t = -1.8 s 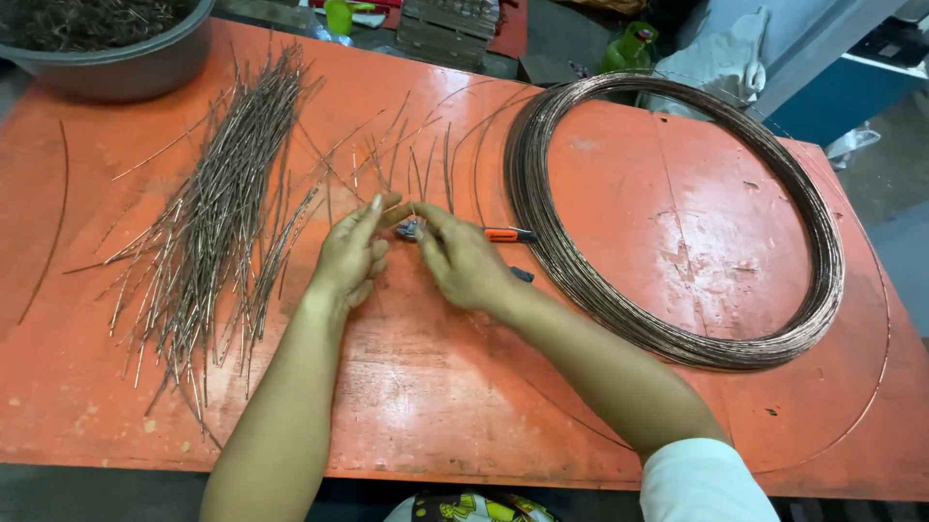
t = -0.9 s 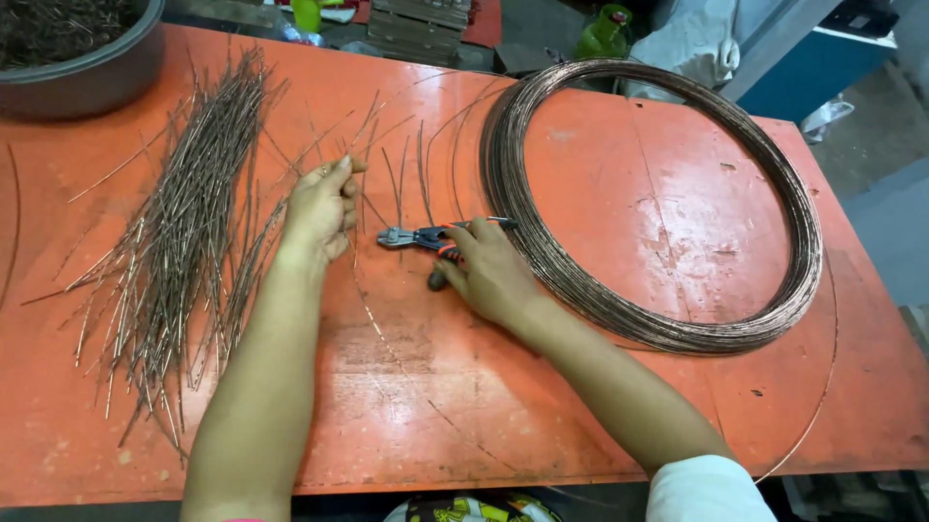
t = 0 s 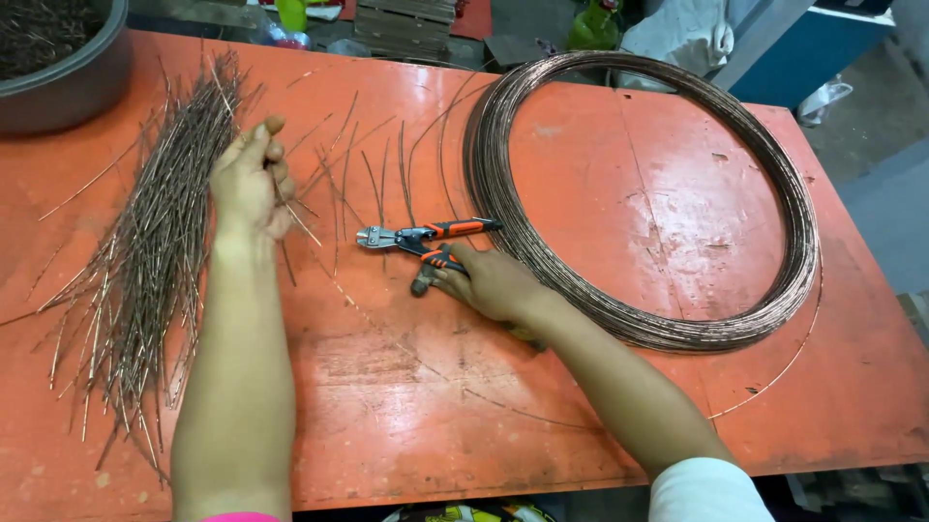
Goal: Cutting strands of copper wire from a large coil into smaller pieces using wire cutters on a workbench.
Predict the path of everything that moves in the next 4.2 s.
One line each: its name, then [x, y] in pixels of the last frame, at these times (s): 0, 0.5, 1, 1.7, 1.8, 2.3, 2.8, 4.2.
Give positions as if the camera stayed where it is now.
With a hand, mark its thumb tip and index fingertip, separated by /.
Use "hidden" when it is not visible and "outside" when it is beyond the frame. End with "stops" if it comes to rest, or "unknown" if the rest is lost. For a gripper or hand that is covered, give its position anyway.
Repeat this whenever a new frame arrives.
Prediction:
orange and black wire cutters: [428, 244] [416, 239] [423, 212] [400, 220] [402, 219] [399, 222] [392, 232] [455, 260]
long loose copper wire strand: [464, 387] [423, 417] [426, 405] [428, 403] [426, 403] [425, 405] [422, 410] [646, 387]
left hand: [261, 129]/[279, 119] [341, 231]/[350, 227] [347, 225]/[362, 217] [339, 218]/[354, 213] [337, 217]/[354, 212] [308, 192]/[324, 190] [339, 200]/[347, 204] [354, 176]/[365, 183]
right hand: [440, 275]/[449, 265] [421, 255]/[438, 246] [428, 238]/[442, 232] [408, 251]/[413, 217] [411, 253]/[416, 232] [407, 257]/[410, 228] [399, 257]/[408, 234] [412, 292]/[419, 277]

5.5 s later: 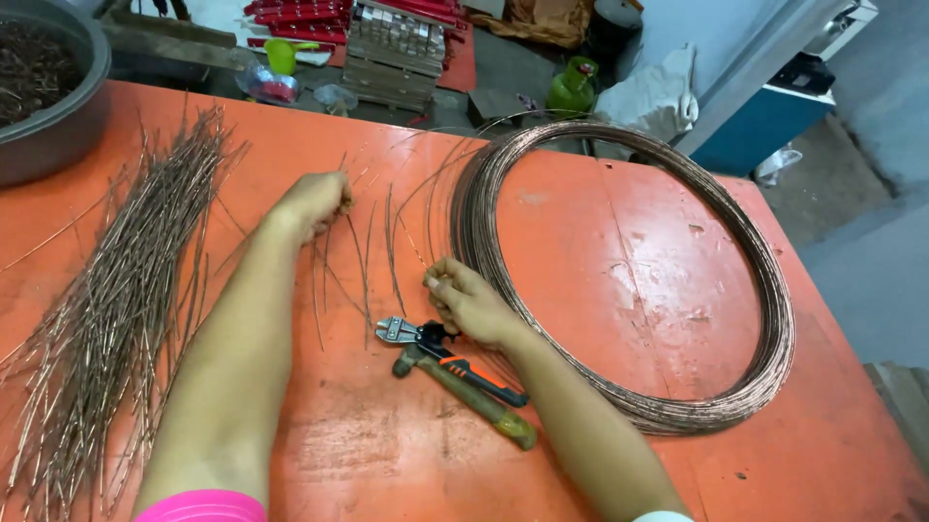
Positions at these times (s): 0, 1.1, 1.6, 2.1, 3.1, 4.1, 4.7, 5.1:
small hammer with wooden handle: [464, 394] [464, 394] [464, 394] [464, 394] [464, 394] [457, 382] [457, 349] [458, 344]
cut length of copper wire: [344, 171] [354, 70] [375, 128] [315, 137] [375, 280] [312, 282] [311, 275] [322, 276]
left hand: [346, 192]/[348, 202] [339, 82]/[357, 77] [366, 147]/[381, 145] [321, 170]/[344, 160] [376, 324]/[394, 317] [318, 329]/[336, 327] [314, 332]/[334, 328] [325, 341]/[342, 336]
right hand: [433, 283]/[423, 285] [433, 269]/[431, 276] [435, 274]/[424, 271] [431, 284]/[421, 284] [475, 317]/[474, 308] [447, 359]/[462, 355] [452, 367]/[469, 356] [451, 363]/[466, 348]

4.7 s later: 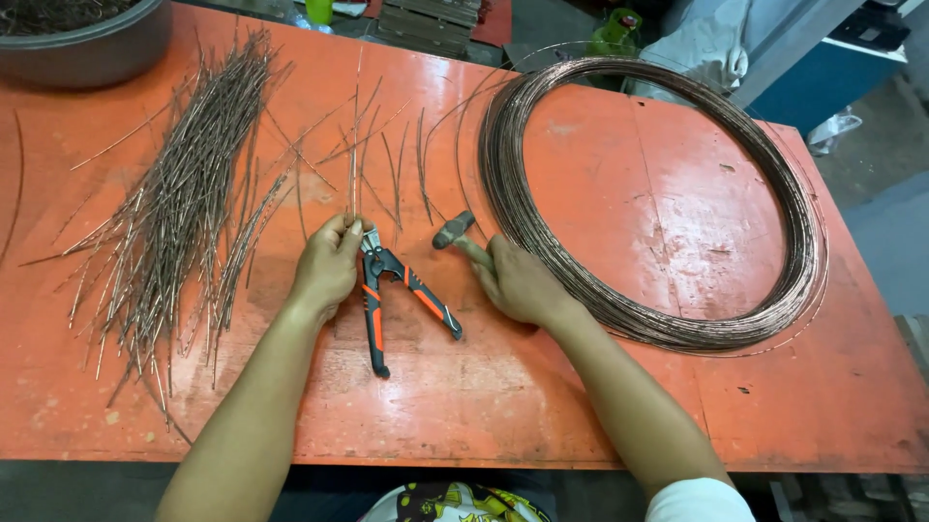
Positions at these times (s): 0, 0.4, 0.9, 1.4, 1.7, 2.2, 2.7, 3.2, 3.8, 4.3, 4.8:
orange and black wire cutters: [389, 277] [389, 277] [389, 277] [406, 300] [411, 310] stops
cut length of copper wire: [354, 174] [364, 175] [378, 175] [353, 200] [364, 210] [395, 220] [381, 217] [372, 215] [344, 194] [351, 187] [348, 171]
short copper wire piece: hidden hidden hidden hidden hidden [399, 281] [365, 282] [360, 291] [345, 283] [351, 283] [342, 279]
left hand: [356, 227]/[372, 226] [365, 235]/[380, 232] [373, 240]/[388, 239] [355, 252]/[368, 246] [374, 262]/[382, 258] [387, 286]/[393, 277] [376, 216]/[390, 214] [375, 222]/[388, 218] [345, 206]/[358, 201] [354, 213]/[373, 207] [350, 212]/[369, 205]
right hand: [477, 271]/[492, 265] [476, 271]/[490, 259] [441, 275]/[453, 263] [420, 310]/[425, 292] [418, 277]/[424, 261] [393, 247]/[383, 242] [379, 261]/[373, 259] [372, 270]/[370, 263] [358, 352]/[366, 326] [358, 331]/[365, 314] [380, 327]/[394, 287]

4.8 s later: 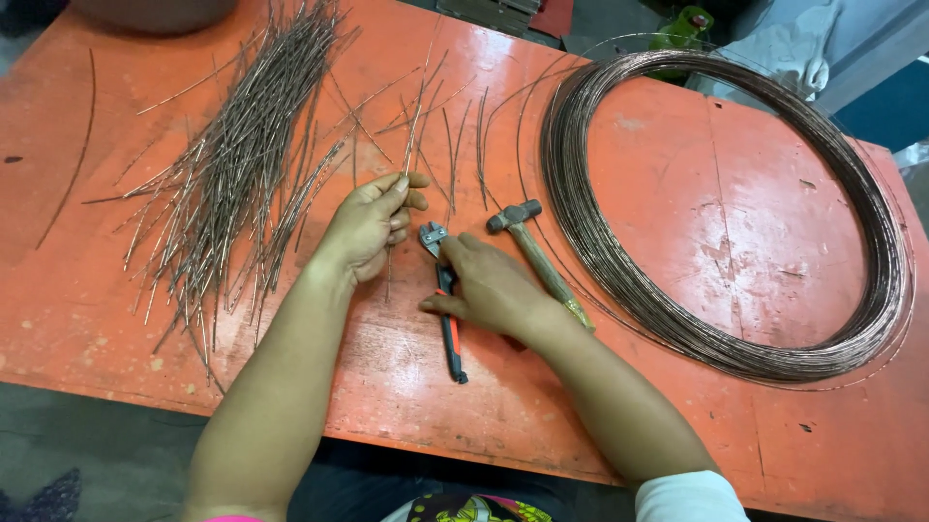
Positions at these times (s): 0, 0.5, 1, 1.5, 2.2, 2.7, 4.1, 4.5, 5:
orange and black wire cutters: [446, 276] [452, 281] [472, 207] [473, 196] [452, 240] [446, 238] [456, 224] [455, 227] [466, 231]
cut length of copper wire: [411, 142] [439, 139] [396, 158] [381, 184] [392, 181] [388, 188] [425, 126] [427, 126] [416, 125]
left hand: [407, 184]/[427, 180] [420, 195]/[441, 192] [375, 215]/[397, 206] [358, 235]/[383, 226] [353, 247]/[376, 244] [350, 252]/[373, 253] [429, 155]/[430, 150] [430, 150]/[429, 144] [410, 150]/[411, 145]
right hand: [426, 307]/[443, 268] [469, 300]/[489, 284] [469, 235]/[477, 235] [467, 231]/[466, 212] [453, 265]/[455, 255] [452, 267]/[450, 254] [461, 246]/[463, 234] [463, 247]/[468, 235] [467, 247]/[476, 230]

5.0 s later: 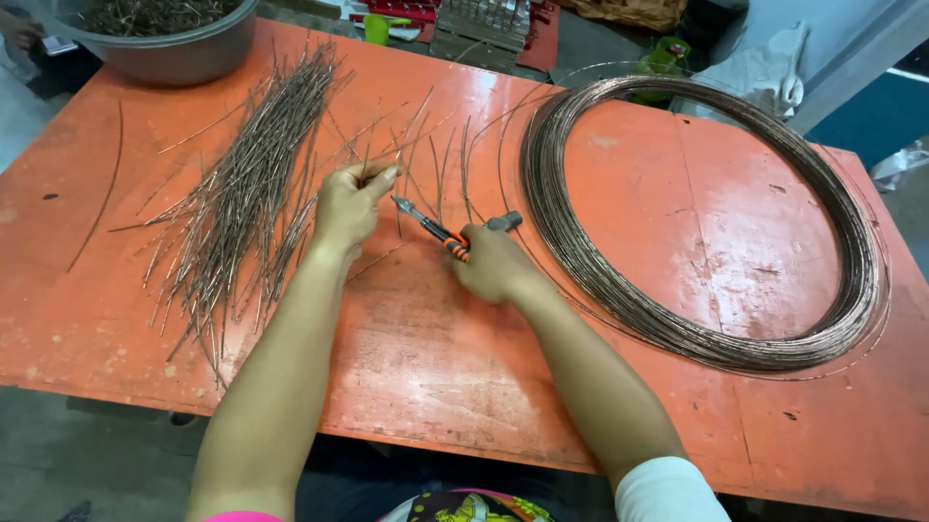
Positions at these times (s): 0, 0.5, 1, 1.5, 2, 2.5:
orange and black wire cutters: [447, 238] [495, 204] [488, 204] [484, 206] [481, 206] [473, 213]
cut length of copper wire: [402, 149] [405, 183] [391, 193] [384, 208] [383, 222] [381, 220]
left hand: [397, 172]/[398, 167] [372, 236]/[373, 228] [358, 250]/[359, 242] [352, 274]/[356, 264] [343, 287]/[347, 277] [336, 212]/[357, 211]
right hand: [452, 255]/[462, 241] [478, 219]/[485, 233] [471, 223]/[476, 235] [472, 223]/[478, 237] [467, 228]/[477, 233] [459, 231]/[468, 236]

